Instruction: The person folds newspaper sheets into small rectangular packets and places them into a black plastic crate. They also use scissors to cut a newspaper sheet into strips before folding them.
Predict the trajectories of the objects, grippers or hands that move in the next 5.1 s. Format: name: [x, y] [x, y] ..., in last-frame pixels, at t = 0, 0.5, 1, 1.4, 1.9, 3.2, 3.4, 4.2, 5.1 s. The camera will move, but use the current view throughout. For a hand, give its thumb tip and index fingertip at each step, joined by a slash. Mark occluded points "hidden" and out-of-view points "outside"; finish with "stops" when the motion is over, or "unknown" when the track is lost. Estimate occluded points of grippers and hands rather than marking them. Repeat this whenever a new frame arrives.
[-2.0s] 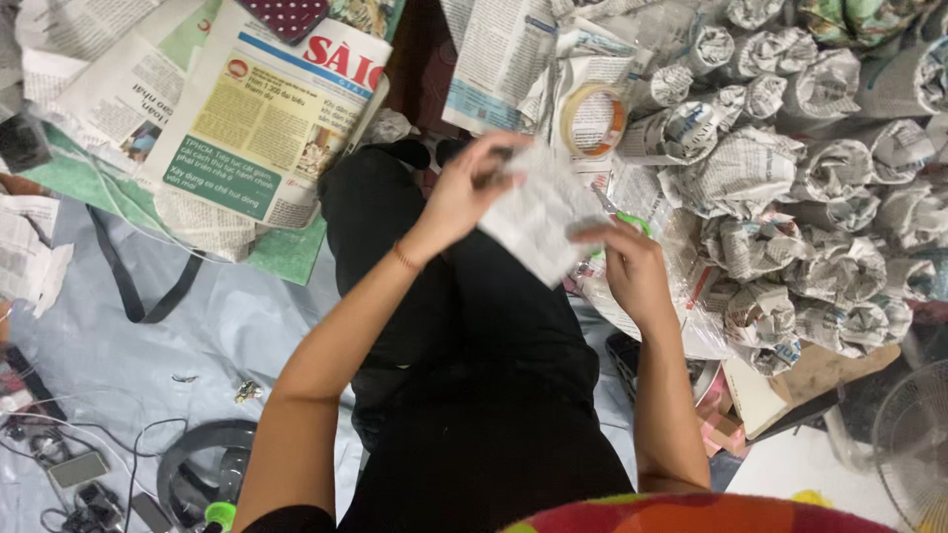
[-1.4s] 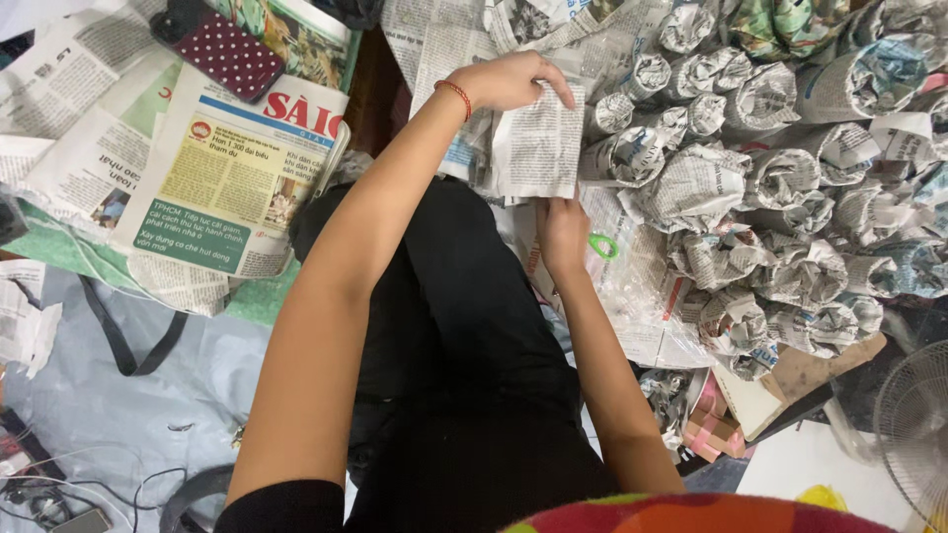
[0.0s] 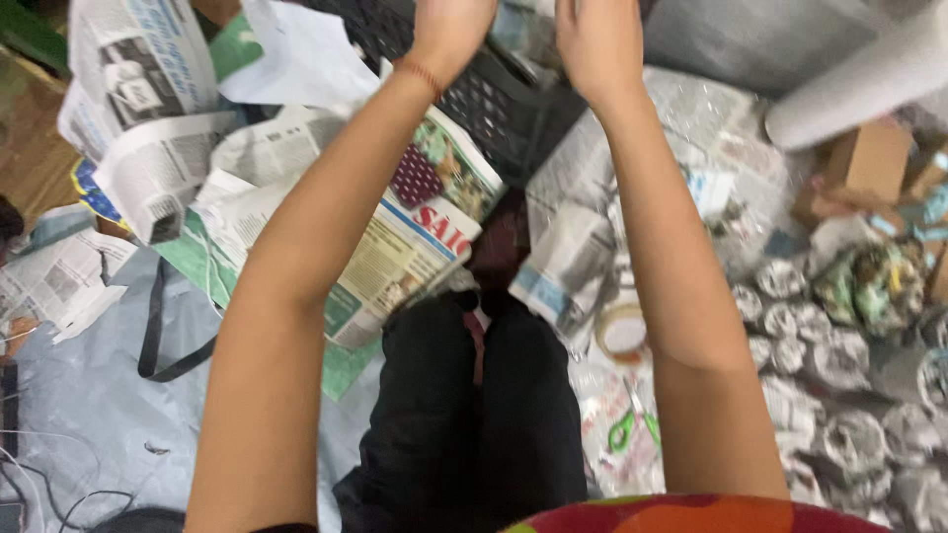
roll of tape: [624, 333] [624, 333] [624, 333] [624, 333] [624, 333] [624, 333] [624, 333] [624, 333] [642, 341]
newspaper piece with black headline: hidden hidden hidden [561, 175] [553, 401] [543, 380] [556, 377] [626, 320] [642, 300]
newspaper piece with blue headline and photo: hidden hidden outside [713, 147] outside stops

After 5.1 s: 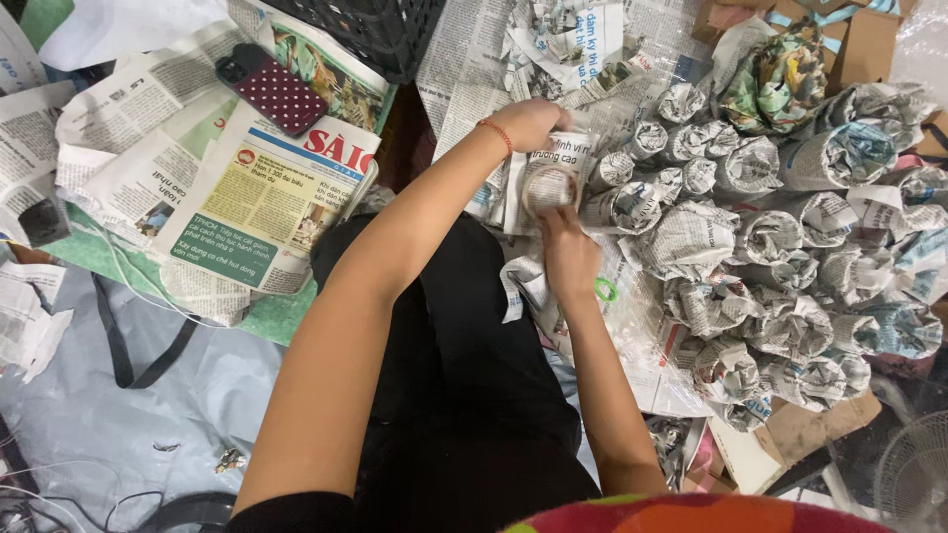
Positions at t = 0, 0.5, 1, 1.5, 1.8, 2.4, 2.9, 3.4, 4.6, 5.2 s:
roll of tape: [551, 191] [556, 206] [556, 206] [556, 206] [556, 206] [556, 206] [556, 206] [556, 206] hidden [601, 247]
newspaper piece with blue headline and photo: [526, 289] [536, 267] [476, 276] [470, 298] [469, 348] [467, 307] [477, 320] [533, 283] [534, 196] [552, 181]
left hand: [551, 144]/[566, 127] [522, 266]/[520, 222] [475, 307]/[462, 251] [425, 304]/[391, 244] [411, 291]/[423, 301] [435, 297]/[410, 228] [457, 300]/[470, 226] [478, 262]/[502, 243] [559, 146]/[577, 138] [545, 143]/[563, 156]
right hand: [542, 223]/[546, 210] [595, 217]/[618, 192] [469, 297]/[518, 240] [547, 291]/[533, 279] [560, 311]/[551, 327] [537, 291]/[546, 278] [531, 297]/[531, 241] [557, 289]/[627, 238] [546, 251]/[560, 231] [587, 285]/[594, 274]

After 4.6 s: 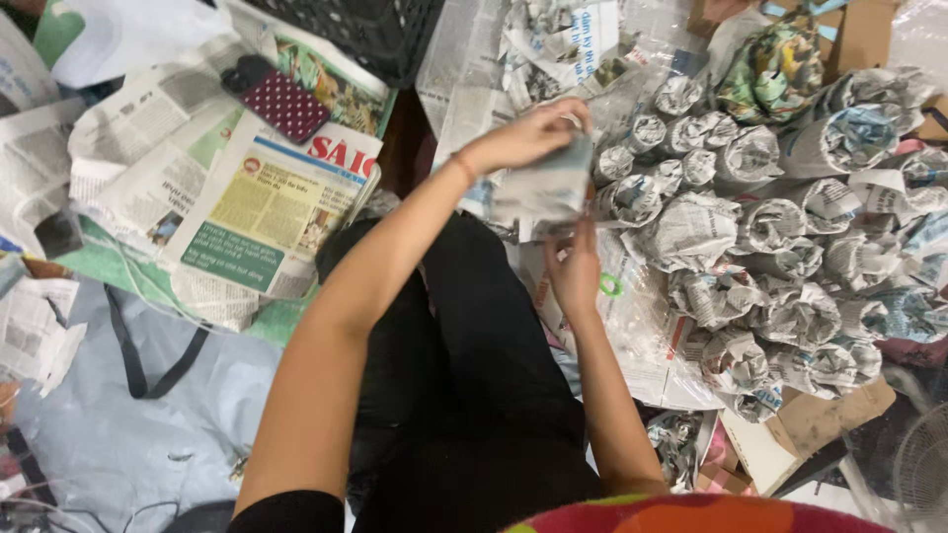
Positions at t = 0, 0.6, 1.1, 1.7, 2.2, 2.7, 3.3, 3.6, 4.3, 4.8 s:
roll of tape: hidden [607, 233] hidden hidden [547, 186] stops
newspaper piece with blue headline and photo: [539, 185] [556, 172] [552, 183] stops
crumpled newspaper piece with blue lettering: hidden hidden hidden outside outside [413, 180] [430, 273] [447, 304] [447, 360] [468, 362]
left hand: [563, 135]/[580, 127] [548, 135]/[567, 146] [486, 85]/[512, 57] outside outside [356, 267]/[347, 174] [388, 310]/[396, 288] [397, 319]/[402, 318] [359, 365]/[379, 319] [414, 359]/[425, 333]
right hand: [551, 241]/[566, 221] [593, 272]/[599, 260] [523, 186]/[526, 153] outside outside [425, 150]/[443, 99] [448, 310]/[486, 243] [489, 329]/[490, 293] [514, 344]/[498, 344] [533, 375]/[518, 363]

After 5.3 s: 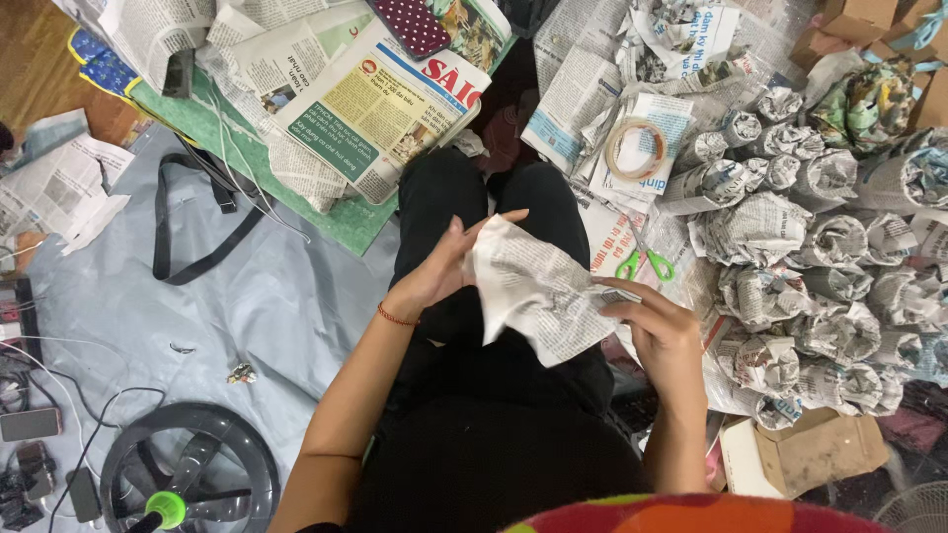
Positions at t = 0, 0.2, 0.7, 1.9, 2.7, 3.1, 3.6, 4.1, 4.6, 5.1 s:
roll of tape: [635, 150] [635, 150] [635, 150] [635, 150] [635, 150] [635, 150] [635, 150] [678, 216] [648, 162] [650, 175]
crumpled newspaper piece with blue lettering: [541, 289] [536, 273] [539, 282] [574, 270] [575, 279] [605, 273] [618, 163] [651, 149] [661, 134] [661, 134]
left hand: [470, 233]/[517, 216] [510, 267]/[520, 231] [504, 259]/[507, 250] [559, 258]/[567, 221] [546, 236]/[556, 244] [587, 249]/[604, 217] [639, 134]/[641, 118] [647, 143]/[680, 114] [656, 77]/[672, 58] outside
right hand: [628, 306]/[608, 308] [616, 309]/[599, 302] [575, 278]/[611, 250] [603, 238]/[638, 210] [636, 306]/[597, 287] [629, 289]/[628, 253] [625, 220]/[644, 196] [652, 248]/[663, 239] [624, 185]/[631, 168] outside

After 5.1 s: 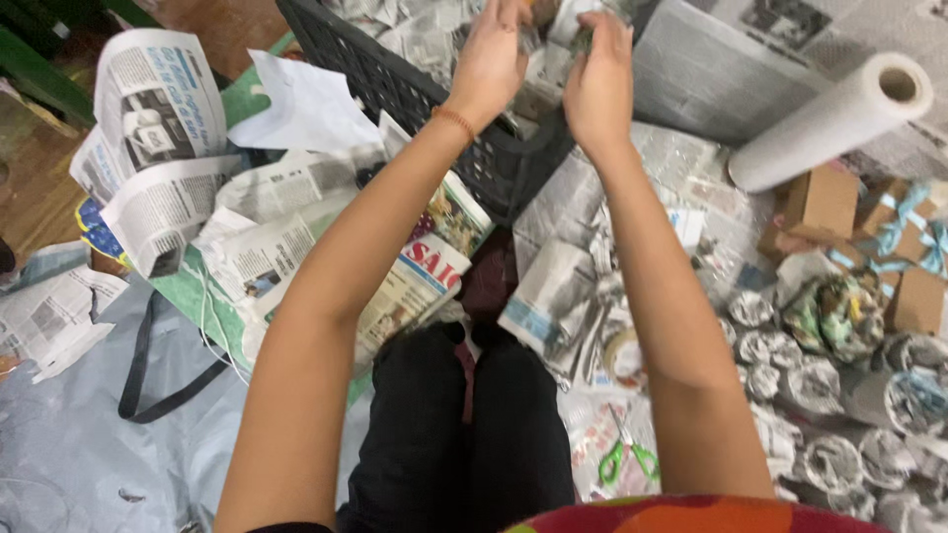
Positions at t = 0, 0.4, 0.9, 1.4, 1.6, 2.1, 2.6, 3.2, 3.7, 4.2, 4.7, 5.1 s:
roll of tape: [625, 355] [625, 355] [625, 355] [625, 355] [625, 355] [625, 355] [625, 355] [644, 375] [662, 394] hidden hidden hidden
newspaper piece with red GÒN lettering: hidden [562, 31] [564, 135] [606, 390] [607, 418] [607, 459] [601, 449] [628, 338] [615, 313] [596, 335] stops
left hand: [525, 59]/[531, 25] [540, 27]/[543, 13] [534, 110]/[573, 61] [579, 355]/[610, 305] [578, 387]/[597, 347] [553, 397]/[578, 409] [574, 437]/[587, 391] [608, 340]/[618, 316] [595, 337]/[608, 295] [562, 311]/[564, 252] [507, 51]/[508, 21] [536, 47]/[536, 0]
right hand: [583, 64]/[583, 25] [578, 55]/outside [581, 139]/[602, 108] [637, 433]/[634, 432] [634, 429]/[654, 417] [654, 452]/[632, 429] [644, 433]/[660, 442] [595, 385]/[605, 377] [630, 418]/[641, 408] [594, 336]/[611, 309] [566, 43]/outside [569, 50]/outside

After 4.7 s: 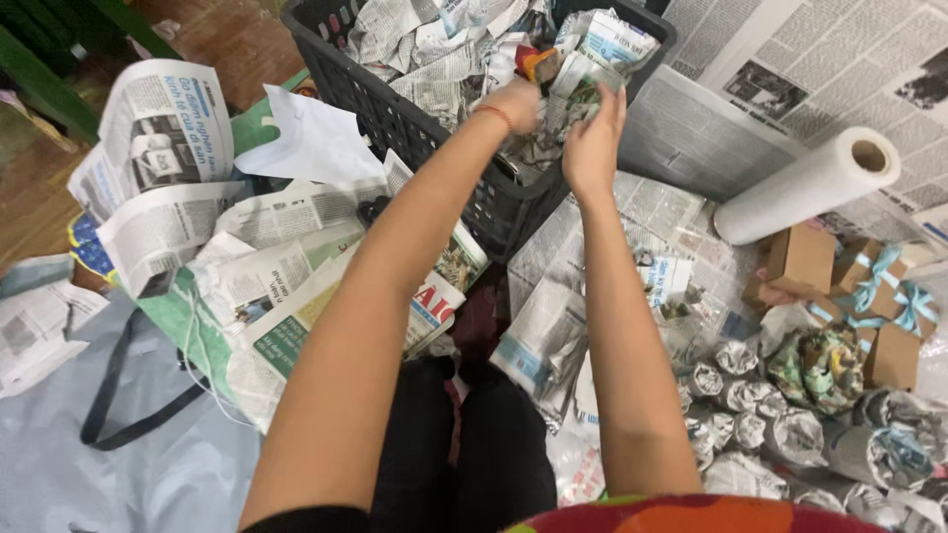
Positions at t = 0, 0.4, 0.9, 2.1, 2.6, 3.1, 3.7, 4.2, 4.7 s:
bunch of folded newspaper scraps: [581, 89] [585, 95] [560, 80] [573, 58] [582, 52] [535, 59] [531, 82] [592, 61] [601, 66]
left hand: [529, 120]/[532, 96] [554, 120]/[557, 81] [548, 69]/[544, 34] [535, 110]/[536, 82] [531, 172]/[532, 135] [463, 18]/[462, 15] [504, 61]/[507, 61] [538, 138]/[523, 68] [519, 123]/[505, 96]
right hand: [585, 120]/[602, 80] [587, 126]/[609, 86] [572, 135]/[622, 72] [582, 86]/[606, 48] [580, 84]/[601, 47] [539, 86]/[559, 57] [538, 110]/[549, 76] [595, 91]/[679, 43] [599, 96]/[652, 56]

